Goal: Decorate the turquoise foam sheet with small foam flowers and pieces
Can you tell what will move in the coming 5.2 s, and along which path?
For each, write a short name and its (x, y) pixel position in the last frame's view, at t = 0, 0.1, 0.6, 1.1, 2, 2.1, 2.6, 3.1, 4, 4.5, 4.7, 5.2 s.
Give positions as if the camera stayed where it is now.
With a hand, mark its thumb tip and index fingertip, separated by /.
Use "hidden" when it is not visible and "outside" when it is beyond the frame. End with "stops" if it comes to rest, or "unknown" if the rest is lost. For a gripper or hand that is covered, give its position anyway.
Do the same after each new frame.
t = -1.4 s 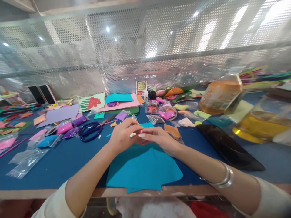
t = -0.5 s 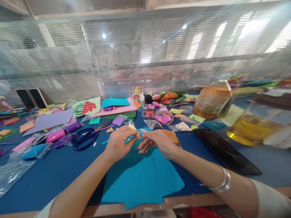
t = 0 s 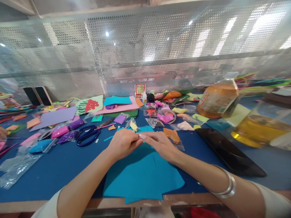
left hand: (143, 139)/(136, 145) (142, 139)/(135, 144) (142, 137)/(134, 135) (141, 136)/(136, 125) (140, 135)/(144, 131) (141, 137)/(144, 131) (139, 135)/(141, 133) (137, 132)/(138, 131) (139, 132)/(141, 131) (134, 129)/(137, 129) (134, 128)/(137, 124) (134, 128)/(137, 125)
right hand: (140, 135)/(134, 139) (139, 140)/(132, 139) (140, 140)/(135, 137) (140, 135)/(137, 136) (141, 133)/(136, 136) (141, 133)/(137, 136) (143, 128)/(140, 138) (148, 123)/(144, 132) (147, 123)/(146, 130) (165, 115)/(170, 119) (166, 115)/(176, 115) (163, 116)/(165, 116)

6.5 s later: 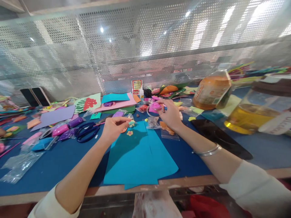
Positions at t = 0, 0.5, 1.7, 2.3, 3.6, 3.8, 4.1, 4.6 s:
bag of bright pink clay: (155, 108) (145, 118) (149, 125) (147, 122) (144, 121) (144, 121) (143, 122) (143, 124)
left hand: (132, 123)/(130, 121) (132, 121)/(132, 119) (138, 128)/(140, 125) (136, 124)/(133, 131) (127, 117)/(130, 116) (128, 117)/(130, 121) (128, 119)/(129, 122) (138, 129)/(135, 134)
right hand: (159, 109)/(155, 105) (152, 117)/(147, 118) (148, 125)/(145, 120) (138, 129)/(138, 123) (141, 123)/(143, 124) (141, 123)/(143, 124) (140, 125)/(141, 124) (142, 116)/(143, 124)

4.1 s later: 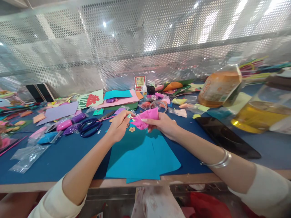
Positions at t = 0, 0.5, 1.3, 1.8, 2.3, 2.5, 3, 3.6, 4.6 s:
bag of bright pink clay: (146, 118) (146, 120) (171, 98) (163, 111) (166, 112) stops
left hand: (130, 115)/(132, 119) (141, 125)/(138, 131) (133, 119)/(137, 114) (139, 124)/(135, 126) (142, 121)/(143, 133) (143, 125)/(144, 126) (143, 131)/(136, 135) (142, 129)/(137, 129) (140, 123)/(139, 126)
right hand: (143, 121)/(144, 120) (145, 112)/(145, 120) (158, 106)/(159, 102) (154, 110)/(157, 98) (141, 128)/(143, 129) (143, 124)/(142, 123) (140, 130)/(139, 131) (140, 127)/(138, 128) (141, 130)/(140, 128)

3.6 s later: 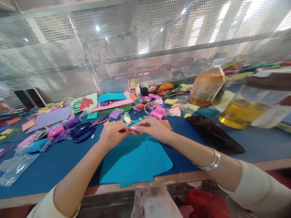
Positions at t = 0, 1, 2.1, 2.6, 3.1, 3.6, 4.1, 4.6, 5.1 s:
left hand: (134, 131)/(130, 132) (132, 126)/(132, 128) (128, 121)/(129, 120) (136, 127)/(138, 131) (137, 129)/(138, 125) (131, 122)/(132, 124) (136, 128)/(140, 127) (134, 125)/(134, 115) (135, 125)/(134, 133)
right hand: (132, 130)/(131, 131) (133, 132)/(132, 131) (134, 131)/(129, 126) (131, 135)/(129, 139) (134, 139)/(127, 133) (132, 132)/(129, 134) (130, 137)/(128, 136) (133, 139)/(126, 133) (131, 137)/(129, 138)

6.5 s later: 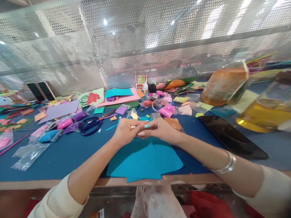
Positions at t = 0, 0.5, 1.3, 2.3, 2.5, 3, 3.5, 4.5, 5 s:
left hand: (145, 124)/(147, 127) (144, 122)/(140, 111) (142, 119)/(141, 113) (142, 120)/(143, 112) (142, 120)/(144, 112) (145, 127)/(147, 116) (144, 130)/(143, 116) (143, 124)/(144, 122) (141, 122)/(144, 115)
right hand: (140, 136)/(135, 133) (142, 134)/(135, 126) (143, 122)/(137, 125) (141, 128)/(137, 127) (141, 125)/(138, 125) (142, 122)/(140, 124) (142, 125)/(138, 125) (141, 118)/(139, 126) (142, 121)/(139, 124)

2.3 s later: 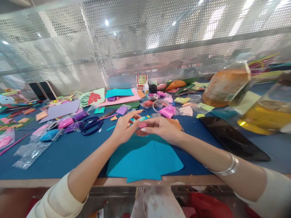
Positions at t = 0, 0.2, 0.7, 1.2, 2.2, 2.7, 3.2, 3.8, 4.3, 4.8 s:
small pink clay piece: hidden hidden (145, 121) (140, 124) (145, 122) hidden hidden (143, 123) hidden hidden
left hand: (142, 120)/(143, 112) (143, 121)/(145, 113) (146, 128)/(148, 116) (145, 130)/(144, 117) (143, 124)/(144, 122) (141, 123)/(145, 115) (144, 126)/(146, 123) (143, 126)/(144, 123) (145, 128)/(143, 128) (144, 126)/(144, 125)
right hand: (142, 129)/(137, 128) (141, 125)/(139, 125) (142, 122)/(140, 124) (143, 125)/(138, 126) (141, 119)/(139, 126) (142, 121)/(139, 125) (141, 126)/(143, 126) (142, 121)/(142, 126) (140, 129)/(140, 130) (142, 120)/(143, 131)

